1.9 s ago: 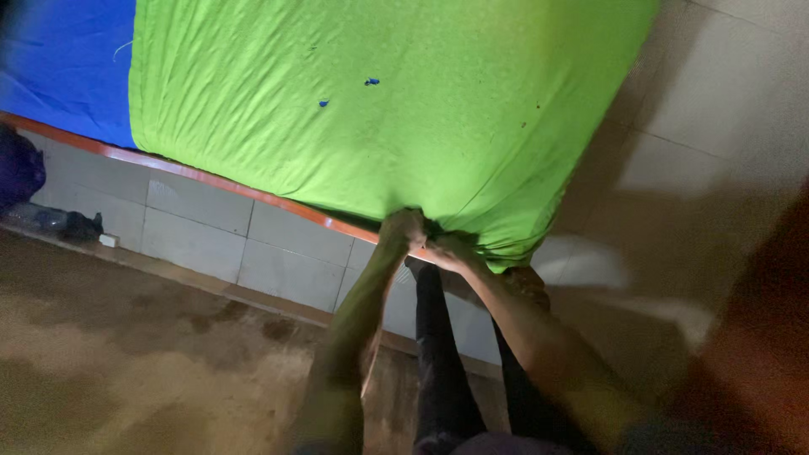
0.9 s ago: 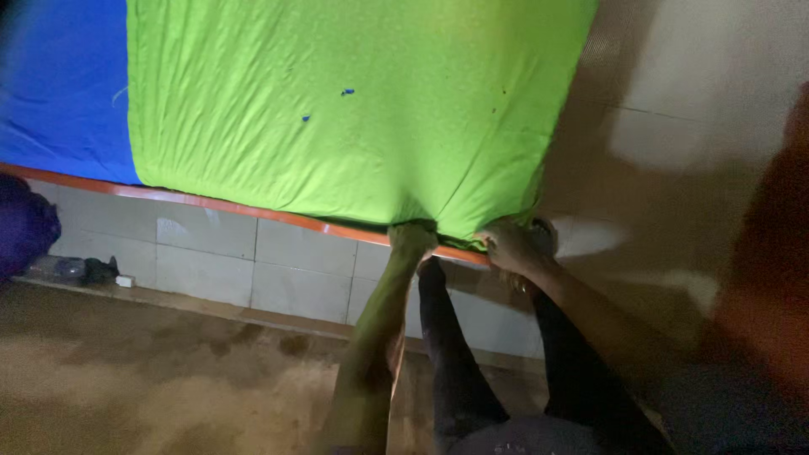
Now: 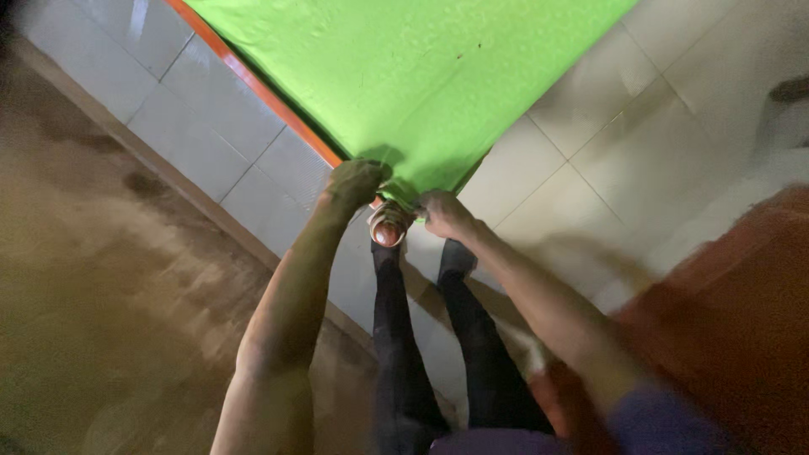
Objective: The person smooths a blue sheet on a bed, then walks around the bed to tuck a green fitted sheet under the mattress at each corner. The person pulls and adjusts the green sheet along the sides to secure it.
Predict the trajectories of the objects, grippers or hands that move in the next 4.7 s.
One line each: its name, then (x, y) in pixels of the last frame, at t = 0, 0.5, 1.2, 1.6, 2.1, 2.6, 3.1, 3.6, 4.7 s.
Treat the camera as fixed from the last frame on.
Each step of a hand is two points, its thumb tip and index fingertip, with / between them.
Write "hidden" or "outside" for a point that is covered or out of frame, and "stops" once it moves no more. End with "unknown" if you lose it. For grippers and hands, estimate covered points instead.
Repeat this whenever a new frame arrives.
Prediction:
green fitted sheet: (404, 63) (400, 61) (389, 28) (395, 23) (411, 54) (428, 34) (430, 28) (450, 30) (447, 27)
left hand: (375, 187)/(389, 179) (396, 208)/(402, 189) (402, 199)/(405, 188) (407, 208)/(404, 215) (416, 217)/(413, 204) (448, 192)/(427, 168) (455, 209)/(431, 181) (435, 187)/(431, 173) (448, 206)/(433, 185)
right hand: (426, 219)/(418, 212) (437, 217)/(422, 205) (404, 198)/(400, 186) (410, 205)/(401, 191) (481, 189)/(465, 159) (469, 172)/(455, 153) (461, 166)/(450, 150) (460, 173)/(453, 155) (439, 179)/(432, 162)

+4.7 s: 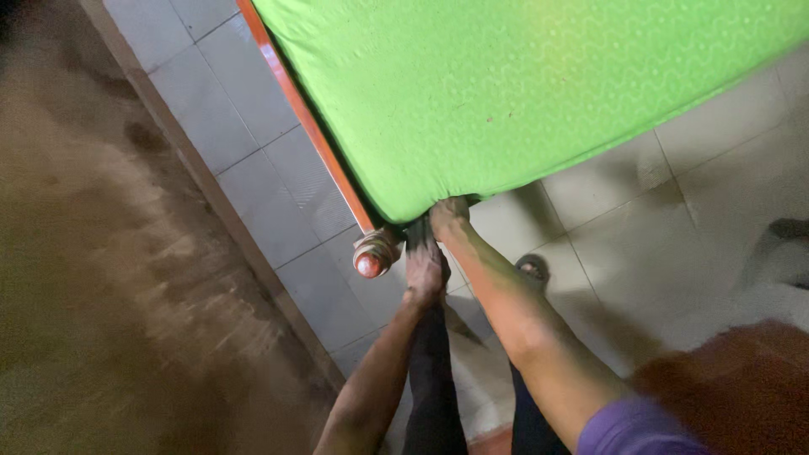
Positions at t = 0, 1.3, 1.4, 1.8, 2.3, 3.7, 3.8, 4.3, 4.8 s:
green fitted sheet: (487, 82) (519, 63) (510, 65) (515, 62) (528, 42) (516, 44) (511, 48) (510, 46) (564, 31)
left hand: (439, 250)/(431, 225) (529, 216)/(515, 183) (521, 212)/(509, 180) (506, 193)/(501, 182) (514, 207)/(514, 174) (499, 208)/(482, 184) (499, 209)/(486, 188) (601, 186)/(596, 168) (640, 156)/(635, 114)
right hand: (438, 220)/(436, 202) (541, 190)/(530, 166) (538, 189)/(528, 169) (532, 191)/(527, 168) (528, 188)/(520, 177) (508, 194)/(501, 178) (503, 194)/(499, 177) (639, 120)/(621, 122) (676, 128)/(640, 125)

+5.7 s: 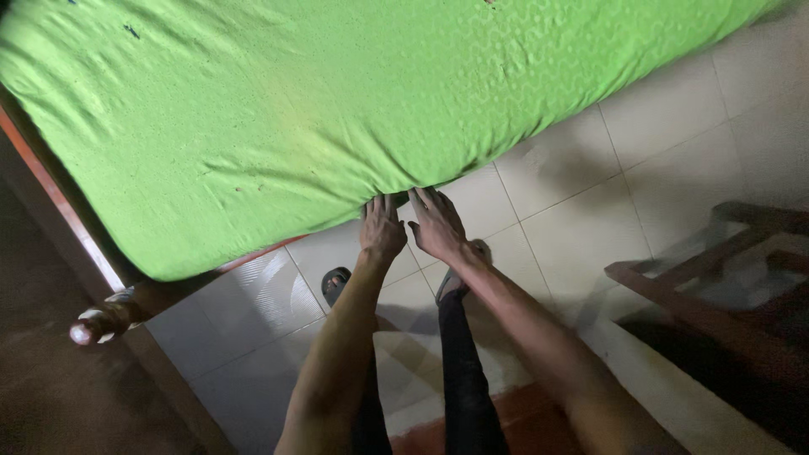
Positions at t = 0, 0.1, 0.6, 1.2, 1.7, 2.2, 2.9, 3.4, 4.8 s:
green fitted sheet: (341, 101) (339, 97) (325, 87) (342, 76) (323, 77) (340, 80) (351, 68) (353, 41) (375, 48)
left hand: (402, 221)/(388, 191) (393, 215)/(388, 186) (405, 234)/(388, 200) (397, 210)/(396, 198) (378, 230)/(376, 197) (372, 218)/(360, 197) (482, 208)/(471, 172) (482, 172)/(479, 142) (476, 177)/(467, 156)
right hand: (409, 223)/(412, 186) (410, 222)/(411, 187) (401, 203)/(405, 180) (409, 239)/(398, 197) (399, 206)/(398, 190) (394, 214)/(387, 180) (514, 167)/(539, 126) (523, 167)/(532, 129) (485, 143)/(482, 130)

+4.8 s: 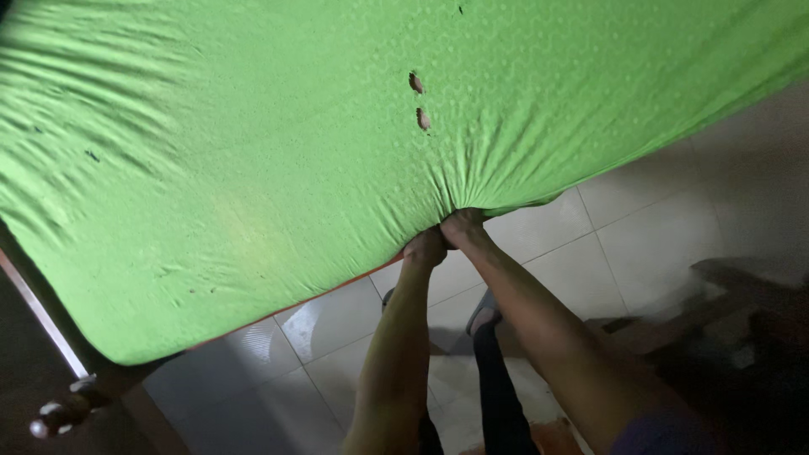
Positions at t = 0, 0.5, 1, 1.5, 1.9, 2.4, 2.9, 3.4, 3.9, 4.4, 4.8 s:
green fitted sheet: (341, 126) (367, 123) (351, 133) (346, 138) (340, 134) (371, 126) (391, 122) (373, 127) (366, 134) (367, 134) (372, 116)
left hand: (443, 244)/(435, 221) (445, 230)/(444, 207) (438, 280)/(419, 246) (422, 246)/(426, 222) (419, 250)/(430, 224) (561, 217)/(550, 187) (558, 216)/(548, 183) (540, 207)/(530, 165) (521, 202)/(526, 164) (522, 188)/(518, 166) (517, 229)/(515, 193)
right hand: (448, 216)/(447, 200) (463, 267)/(455, 224) (455, 234)/(453, 228) (447, 234)/(441, 221) (448, 262)/(454, 226) (572, 158)/(558, 159) (589, 151)/(593, 149) (575, 176)/(590, 173) (553, 205)/(550, 170) (538, 202)/(540, 167) (529, 199)/(526, 185)

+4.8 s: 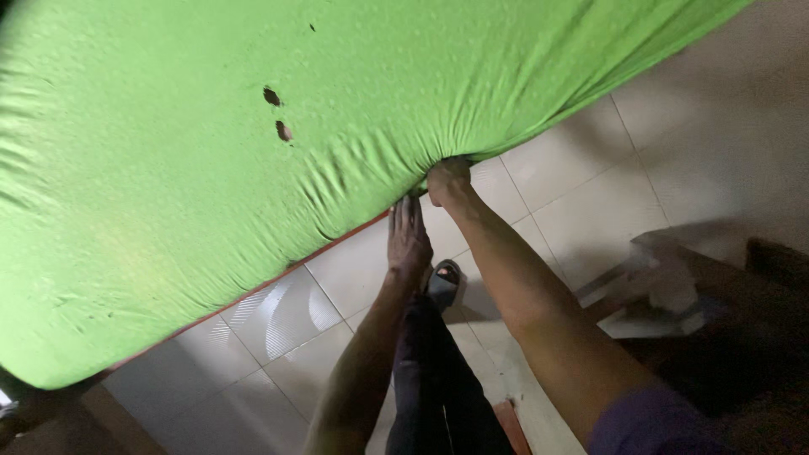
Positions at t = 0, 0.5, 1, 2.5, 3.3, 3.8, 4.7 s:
green fitted sheet: (265, 126) (270, 116) (273, 96) (379, 34) (374, 24) (358, 37) (335, 55)
left hand: (424, 228)/(416, 193) (424, 204)/(431, 187) (432, 200)/(436, 186) (552, 158)/(545, 109) (543, 133)/(540, 99) (523, 130)/(525, 112) (536, 173)/(525, 127)
right hand: (443, 195)/(441, 180) (436, 199)/(435, 176) (447, 211)/(441, 176) (619, 77)/(616, 93) (638, 54)/(633, 56) (568, 103)/(574, 69) (534, 121)/(535, 95)

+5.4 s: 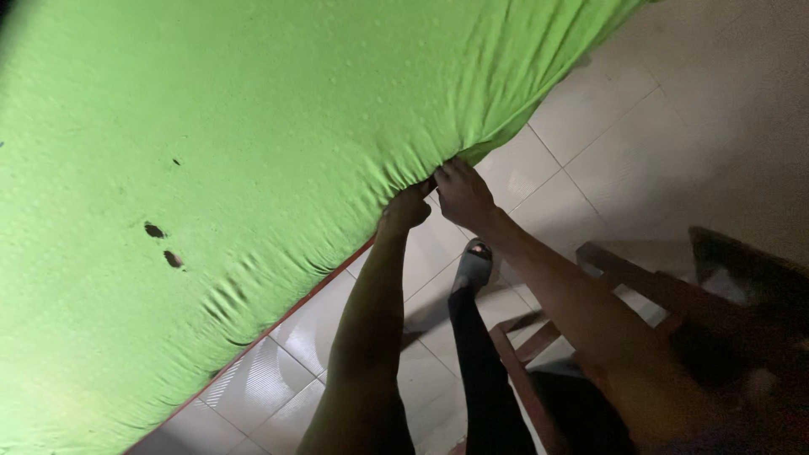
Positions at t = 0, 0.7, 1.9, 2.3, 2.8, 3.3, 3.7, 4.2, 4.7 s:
green fitted sheet: (227, 158) (253, 87) (418, 60) (454, 81) (473, 82) (530, 55) (517, 56) (476, 68) (443, 57)
left hand: (420, 206)/(437, 178) (435, 190)/(434, 180) (561, 65)/(519, 30) (573, 90)/(546, 94) (558, 81)/(551, 82) (623, 65)/(602, 52) (623, 58)/(594, 45) (579, 69)/(562, 62) (589, 62)/(582, 49)
right hand: (444, 191)/(436, 173) (428, 188)/(422, 188) (575, 24)/outside (639, 49)/(615, 21) (633, 46)/(613, 35) (659, 61)/(642, 62) (665, 43)/(635, 42) (603, 64)/(584, 41) (592, 70)/(574, 66)

